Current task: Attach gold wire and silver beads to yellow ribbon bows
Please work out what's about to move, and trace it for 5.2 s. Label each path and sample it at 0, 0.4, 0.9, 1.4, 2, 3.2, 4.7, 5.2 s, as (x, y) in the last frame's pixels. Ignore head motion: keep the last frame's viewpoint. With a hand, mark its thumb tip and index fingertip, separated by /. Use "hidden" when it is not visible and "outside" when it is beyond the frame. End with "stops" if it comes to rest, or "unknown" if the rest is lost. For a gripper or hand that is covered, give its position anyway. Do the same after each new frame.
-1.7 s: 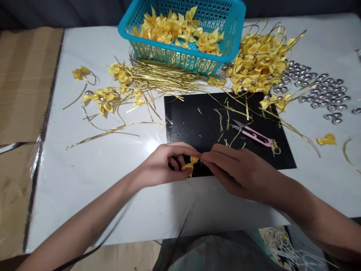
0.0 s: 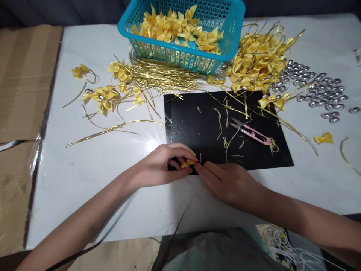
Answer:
yellow ribbon bow: (188, 163) (189, 161) (185, 165) (188, 165) (200, 159) (200, 154) (197, 152) (197, 152)
left hand: (190, 170)/(199, 163) (187, 163)/(192, 157) (182, 168)/(188, 166) (184, 166)/(193, 164) (189, 165)/(193, 167) (197, 157)/(195, 158) (193, 155)/(193, 158) (193, 156)/(193, 159)
right hand: (206, 171)/(196, 168) (205, 171)/(198, 173) (204, 169)/(195, 170) (206, 175)/(195, 174) (205, 169)/(203, 168) (206, 164)/(204, 163) stops

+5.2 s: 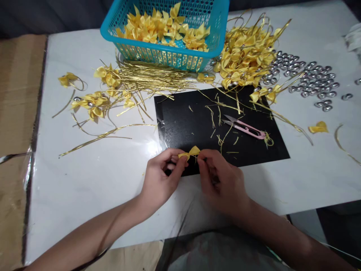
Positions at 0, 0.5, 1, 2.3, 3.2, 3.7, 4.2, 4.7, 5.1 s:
yellow ribbon bow: (190, 153) (192, 161) (191, 157) (190, 154) (191, 154) (196, 159) stops
left hand: (186, 157)/(187, 160) (187, 166)/(192, 164) (185, 162)/(188, 161) (184, 159)/(185, 160) (185, 163)/(189, 162) (187, 171)/(193, 166) (190, 173)/(194, 169) (190, 180)/(193, 176) (188, 173)/(194, 170)
right hand: (201, 163)/(199, 162) (200, 166)/(197, 164) (200, 168)/(200, 166) (202, 165)/(200, 166) (201, 167)/(196, 165) (198, 168)/(196, 164) (200, 170)/(193, 170) (198, 170)/(192, 172) (201, 168)/(199, 160)

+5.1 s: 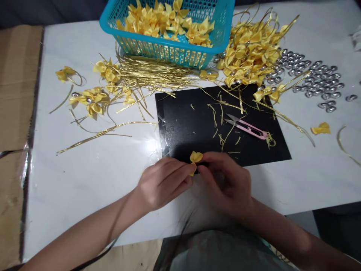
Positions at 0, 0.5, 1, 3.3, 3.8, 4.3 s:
yellow ribbon bow: (195, 160) (197, 170) (189, 174) hidden hidden hidden
long thin gold wire: (223, 145) (236, 132) (238, 137) hidden hidden hidden
right hand: (202, 168)/(200, 160) (200, 158)/(198, 165) (192, 161)/(186, 167) outside/(356, 81) (349, 93)/(354, 91) (241, 139)/(226, 157)

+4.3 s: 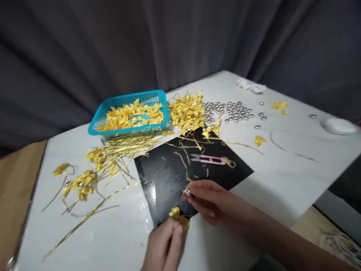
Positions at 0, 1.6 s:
silver bead: (187, 192) (172, 217)
right hand: (187, 184)/(187, 200) (175, 215)/(165, 213)

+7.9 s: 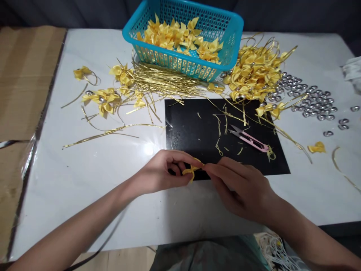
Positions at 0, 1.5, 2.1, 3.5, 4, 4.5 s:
yellow ribbon bow: (191, 172) (198, 162) (205, 172) (205, 185) (204, 176) (193, 163)
silver bead: hidden (195, 158) (196, 160) (194, 158) (201, 165) hidden
long thin gold wire: (218, 146) (218, 148) (220, 143) (217, 155) (296, 148) (241, 147)
left hand: (193, 177)/(201, 167) (192, 172)/(208, 166) (193, 179)/(207, 179) (196, 185)/(206, 191) (195, 180)/(205, 184) (190, 167)/(199, 153)
right hand: (213, 173)/(202, 172) (204, 181)/(201, 188) (215, 162)/(209, 157) (234, 119)/(228, 126) unknown

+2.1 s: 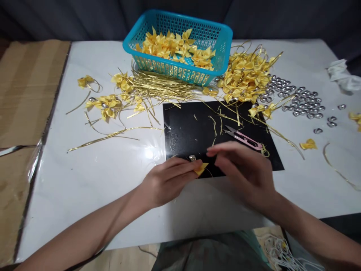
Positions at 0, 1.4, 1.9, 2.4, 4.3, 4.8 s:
yellow ribbon bow: (201, 169) (202, 182) (201, 173) (190, 161) (186, 157) (190, 162)
silver bead: (192, 158) (192, 157) (198, 163) hidden hidden hidden
long thin gold wire: (214, 142) (211, 152) (280, 143) (233, 145) (262, 164) (216, 140)
left hand: (191, 176)/(203, 175) (194, 182)/(203, 188) (193, 177)/(202, 181) (188, 165)/(195, 152) (187, 165)/(194, 153) (189, 173)/(198, 157)
right hand: (209, 159)/(205, 155) (224, 119)/(219, 125) unknown

